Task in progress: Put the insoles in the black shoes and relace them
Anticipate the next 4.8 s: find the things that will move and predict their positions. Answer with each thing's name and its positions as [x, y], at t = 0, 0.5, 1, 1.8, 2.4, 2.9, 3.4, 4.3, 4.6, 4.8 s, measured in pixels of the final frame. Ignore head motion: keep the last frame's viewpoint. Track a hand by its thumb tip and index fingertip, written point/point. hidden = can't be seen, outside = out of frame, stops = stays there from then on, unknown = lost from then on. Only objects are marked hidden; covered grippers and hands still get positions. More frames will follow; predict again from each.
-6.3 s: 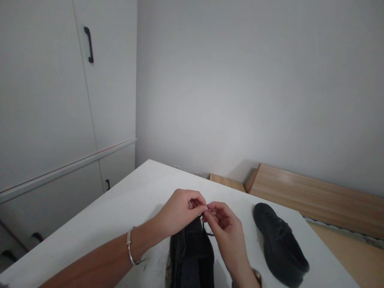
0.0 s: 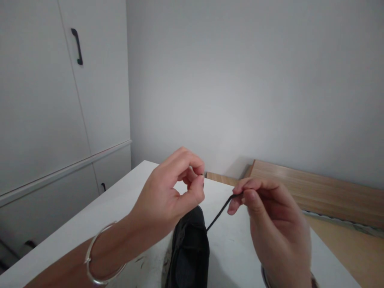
black shoelace: [203, 226] [206, 222] [205, 212] [195, 229] [197, 229] [198, 229] [201, 232] [209, 226] [203, 218] [206, 219]
left hand: [201, 178]/[203, 184] [219, 190]/[222, 190] [216, 195]/[216, 196] [143, 195]/[144, 196] [180, 229]/[184, 239] [185, 235]/[192, 235] [187, 236]/[192, 239] [210, 211]/[213, 214] [213, 222]/[212, 217] [211, 215]/[213, 215]
right hand: [244, 187]/[242, 192] [221, 191]/[219, 193] [217, 199]/[217, 193] unknown

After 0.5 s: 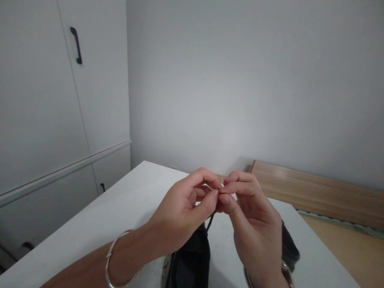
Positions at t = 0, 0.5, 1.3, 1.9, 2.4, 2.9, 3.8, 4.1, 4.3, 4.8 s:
black shoelace: [208, 226] [206, 215] [195, 230] [198, 230] [198, 230] [201, 234] [209, 229] [204, 220] [207, 221] [198, 233]
left hand: [220, 193]/[223, 192] [218, 198]/[217, 198] [143, 196]/[143, 197] [180, 231]/[184, 240] [185, 236]/[192, 237] [187, 237]/[192, 241] [211, 213]/[214, 216] [214, 224]/[213, 219] [211, 218]/[214, 217] [173, 203]/[173, 207]
right hand: [223, 193]/[221, 195] [218, 201]/[218, 195] unknown

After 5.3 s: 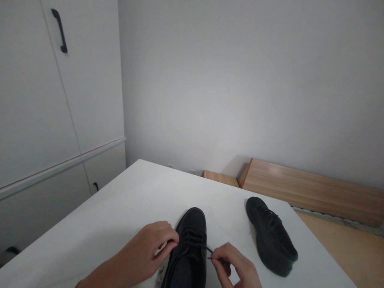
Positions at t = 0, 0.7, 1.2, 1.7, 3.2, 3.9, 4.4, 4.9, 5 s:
black shoelace: [194, 239] [195, 239] [194, 239] [206, 246] [197, 244] [203, 245] [205, 247] [207, 259] [208, 257]
left hand: [174, 241]/[175, 250] [179, 245]/[180, 255] [175, 253]/[189, 255] [199, 230]/[205, 242] [169, 235]/[166, 241] [212, 244]/[210, 257] [206, 238]/[200, 246] [198, 262]/[203, 261] [195, 258]/[204, 262]

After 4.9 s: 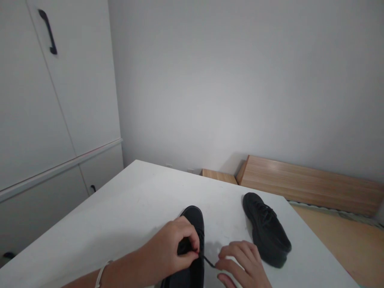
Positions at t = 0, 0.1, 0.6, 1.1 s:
left hand: [192, 257]/[197, 256] [189, 253]/[198, 257] [201, 245]/[203, 256] [202, 252]/[200, 258]

